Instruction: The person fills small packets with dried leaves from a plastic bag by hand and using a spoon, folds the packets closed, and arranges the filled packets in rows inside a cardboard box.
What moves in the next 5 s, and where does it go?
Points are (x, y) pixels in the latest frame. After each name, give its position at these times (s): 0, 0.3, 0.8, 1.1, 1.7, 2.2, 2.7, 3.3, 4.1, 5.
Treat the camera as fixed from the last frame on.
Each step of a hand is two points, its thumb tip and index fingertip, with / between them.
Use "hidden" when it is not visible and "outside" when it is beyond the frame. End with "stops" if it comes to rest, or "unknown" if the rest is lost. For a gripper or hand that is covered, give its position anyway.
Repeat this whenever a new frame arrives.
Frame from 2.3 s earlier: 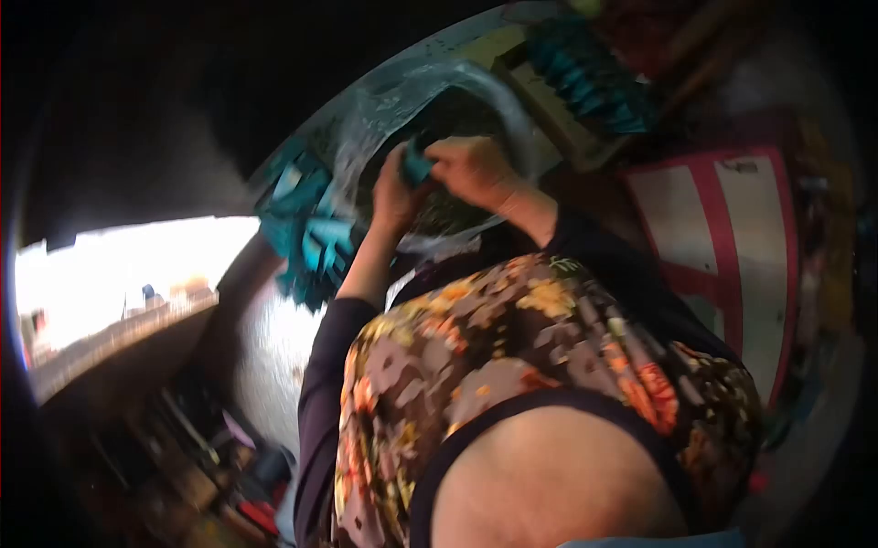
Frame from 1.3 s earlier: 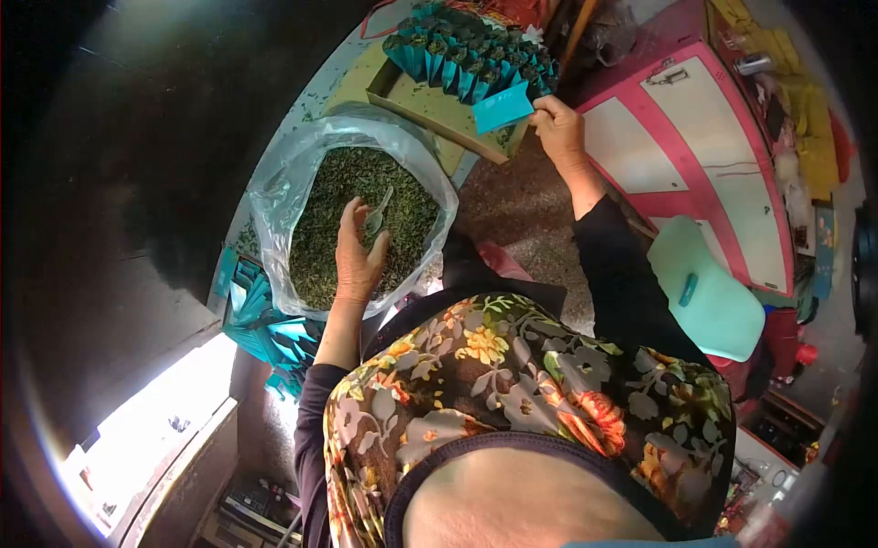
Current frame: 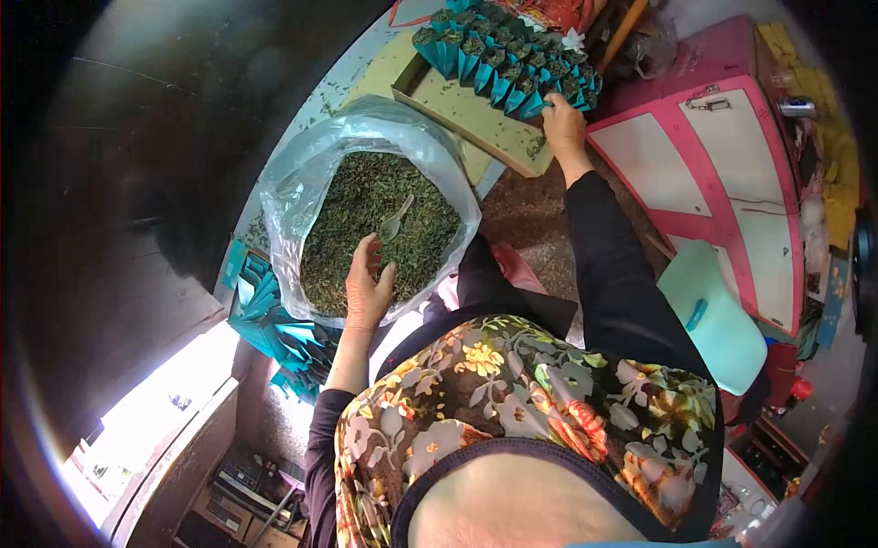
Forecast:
teal packet: (531, 104) (533, 103) (514, 116) hidden hidden hidden hidden hidden hidden hidden
teal packet: (235, 263) (235, 263) (235, 263) (235, 263) (235, 263) (243, 253) (231, 250) (296, 257) (347, 295) (355, 305)
left hand: (392, 268)/(373, 235) (392, 268)/(373, 235) (384, 295)/(363, 264) (328, 337)/(312, 324) (229, 288)/(224, 284) (225, 272)/(224, 265) (212, 262)/(216, 261) (294, 294)/(294, 299) (359, 330)/(332, 299) (374, 330)/(336, 302)
right hand: (546, 105)/(546, 93) (550, 107)/(548, 94) (526, 129)/(521, 108) (434, 261)/(414, 257) (445, 267)/(435, 266) (461, 264)/(453, 262) (451, 257)/(445, 256) (339, 285)/(321, 277) (343, 305)/(333, 312) (366, 339)/(367, 329)

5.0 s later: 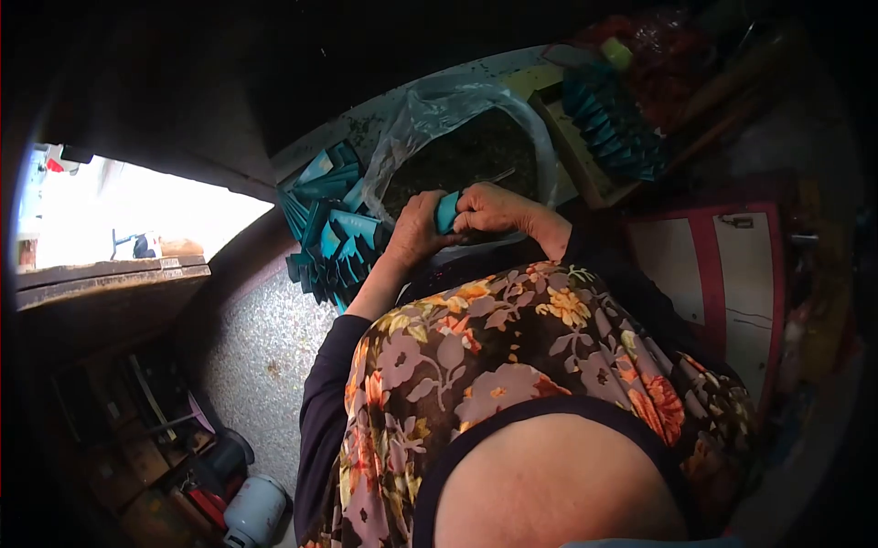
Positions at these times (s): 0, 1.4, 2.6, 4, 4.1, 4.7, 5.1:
teal packet: (447, 211) (447, 191) (410, 200) (429, 181) (436, 177) (457, 172) (428, 175)
clear plastic spoon: (502, 175) hidden (478, 190) (484, 152) stops
left hand: (456, 237)/(444, 192) (455, 211)/(445, 180) (426, 222)/(408, 189) (436, 206)/(421, 173) (442, 200)/(426, 169) (459, 194)/(447, 164) (439, 197)/(419, 169)
right hand: (460, 231)/(461, 226) (471, 194)/(460, 184) (492, 187)/(494, 187) (495, 153)/(494, 159) (503, 146)/(502, 153) (484, 159)/(483, 157) (501, 147)/(502, 145)

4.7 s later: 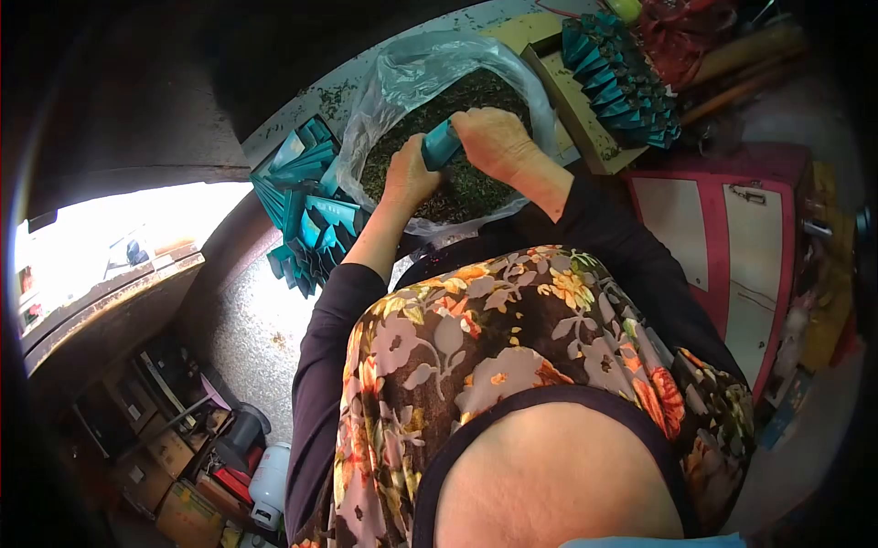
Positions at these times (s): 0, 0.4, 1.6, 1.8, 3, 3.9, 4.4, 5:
teal packet: (439, 145) (406, 153) (424, 145) (436, 143) (390, 168) (432, 145) (416, 153) (392, 169)
clear plastic spoon: (478, 114) (477, 115) (472, 114) (459, 127) (444, 152) (440, 133) (460, 108) (446, 150)
left hand: (442, 171)/(427, 137) (420, 177)/(395, 147) (420, 172)/(405, 142) (433, 170)/(417, 139) (404, 191)/(377, 158) (444, 172)/(421, 138) (430, 179)/(406, 145) (409, 188)/(384, 158)
right hand: (468, 134)/(467, 132) (490, 113)/(490, 110) (489, 113)/(480, 114) (469, 125)/(464, 123) (456, 151)/(447, 150) (452, 137)/(451, 135) (481, 107)/(473, 101) (459, 146)/(451, 147)

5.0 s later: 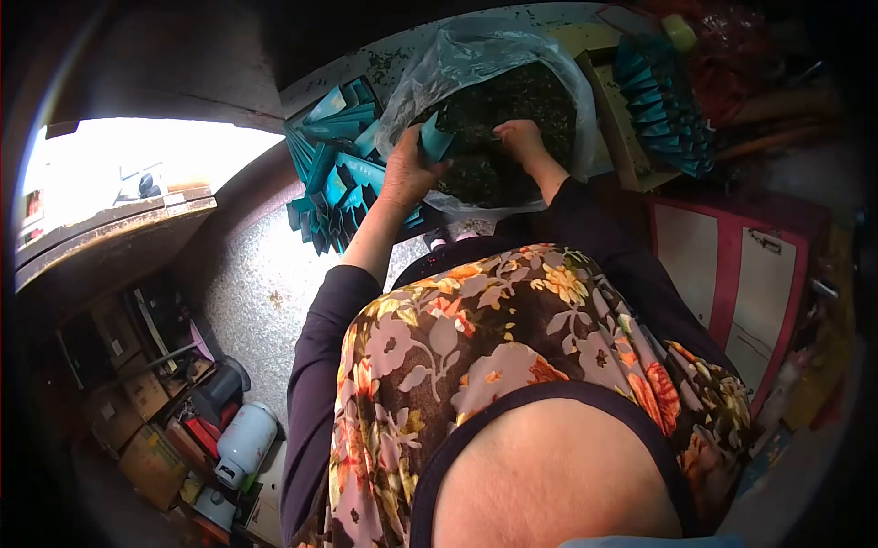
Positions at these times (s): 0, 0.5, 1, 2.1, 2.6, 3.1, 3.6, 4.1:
teal packet: (435, 140) (455, 126) (465, 121) (461, 129) (460, 123) (502, 113) (517, 117) (548, 122)
clear plastic spoon: (487, 136) (519, 99) (494, 101) hidden hidden (519, 145) stops
left hand: (448, 163)/(429, 127) (462, 151)/(446, 114) (477, 148)/(458, 110) (478, 155)/(461, 112) (478, 148)/(460, 105) (505, 143)/(485, 92) (514, 146)/(498, 101) (523, 146)/(522, 104)
right hand: (502, 134)/(492, 133) (542, 103)/(527, 97) (513, 103)/(509, 99) (494, 139)/(478, 119) (497, 123)/(484, 105) (534, 124)/(533, 112) (552, 126)/(554, 113) (564, 132)/(564, 124)

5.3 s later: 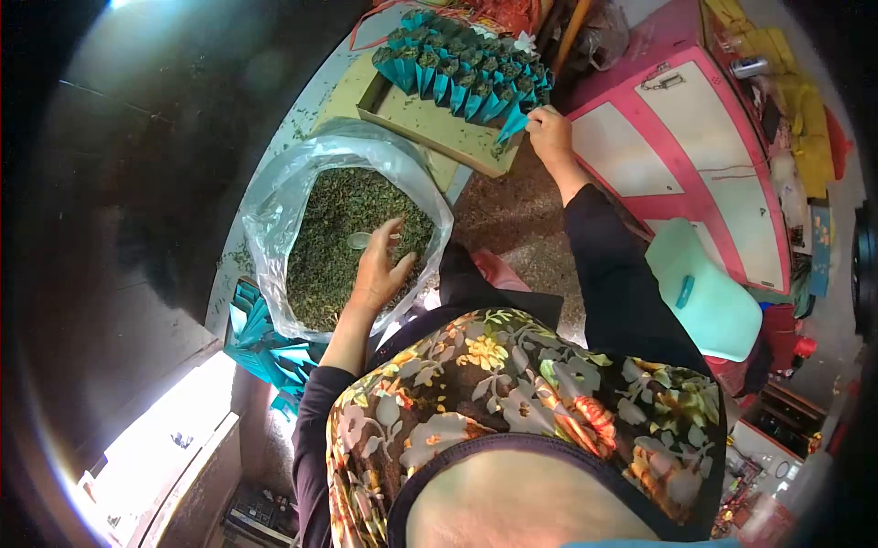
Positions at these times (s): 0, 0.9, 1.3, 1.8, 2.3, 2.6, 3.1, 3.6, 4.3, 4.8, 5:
teal packet: (514, 122) (511, 115) (511, 115) (485, 142) hidden hidden hidden hidden hidden hidden hidden
teal packet: hidden hidden hidden hidden hidden hidden (196, 323) (257, 298) (284, 294) (314, 287) (319, 286)
left hand: (413, 259)/(400, 219) (407, 277)/(401, 248) (408, 279)/(400, 249) (345, 321)/(331, 303) (230, 308)/(219, 312) (235, 312)/(235, 313) (200, 334)/(201, 335) (270, 303)/(266, 307) (294, 315)/(257, 283) (335, 310)/(303, 277) (340, 306)/(307, 278)
right hand: (529, 119)/(530, 117) (523, 114)/(523, 110) (527, 116)/(525, 106) (455, 192)/(437, 179) (431, 245)/(415, 245) (438, 243)/(423, 243) (379, 263)/(367, 264) (281, 297)/(261, 304) (312, 296)/(297, 296) (337, 294)/(322, 296) (345, 290)/(333, 288)

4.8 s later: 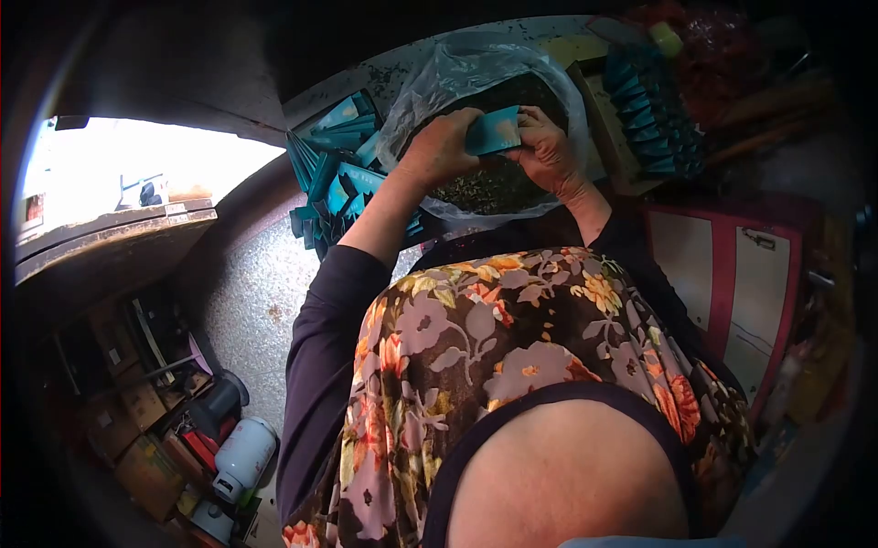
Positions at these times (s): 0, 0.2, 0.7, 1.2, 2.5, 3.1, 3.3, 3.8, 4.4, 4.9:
teal packet: (492, 132) (488, 137) (464, 146) (442, 153) (442, 145) (469, 135) (468, 133) (483, 137) (446, 135) (437, 141)
clear plastic spoon: hidden hidden hidden (504, 151) (499, 130) (508, 118) (511, 124) (514, 134) (518, 145) (487, 153)
left hand: (486, 165)/(484, 118) (485, 168)/(479, 124) (469, 175)/(458, 134) (450, 181)/(435, 142) (447, 169)/(430, 135) (463, 159)/(450, 128) (461, 159)/(449, 127) (476, 157)/(472, 124) (457, 158)/(439, 123) (446, 166)/(429, 130)
right hand: (507, 153)/(502, 142) (508, 158)/(505, 147) (486, 169)/(469, 149) (515, 137)/(514, 133) (517, 128)/(518, 136) (528, 123)/(530, 124) (533, 127)/(533, 134) (515, 136)/(516, 135) (530, 143)/(529, 143) (503, 148)/(495, 147)

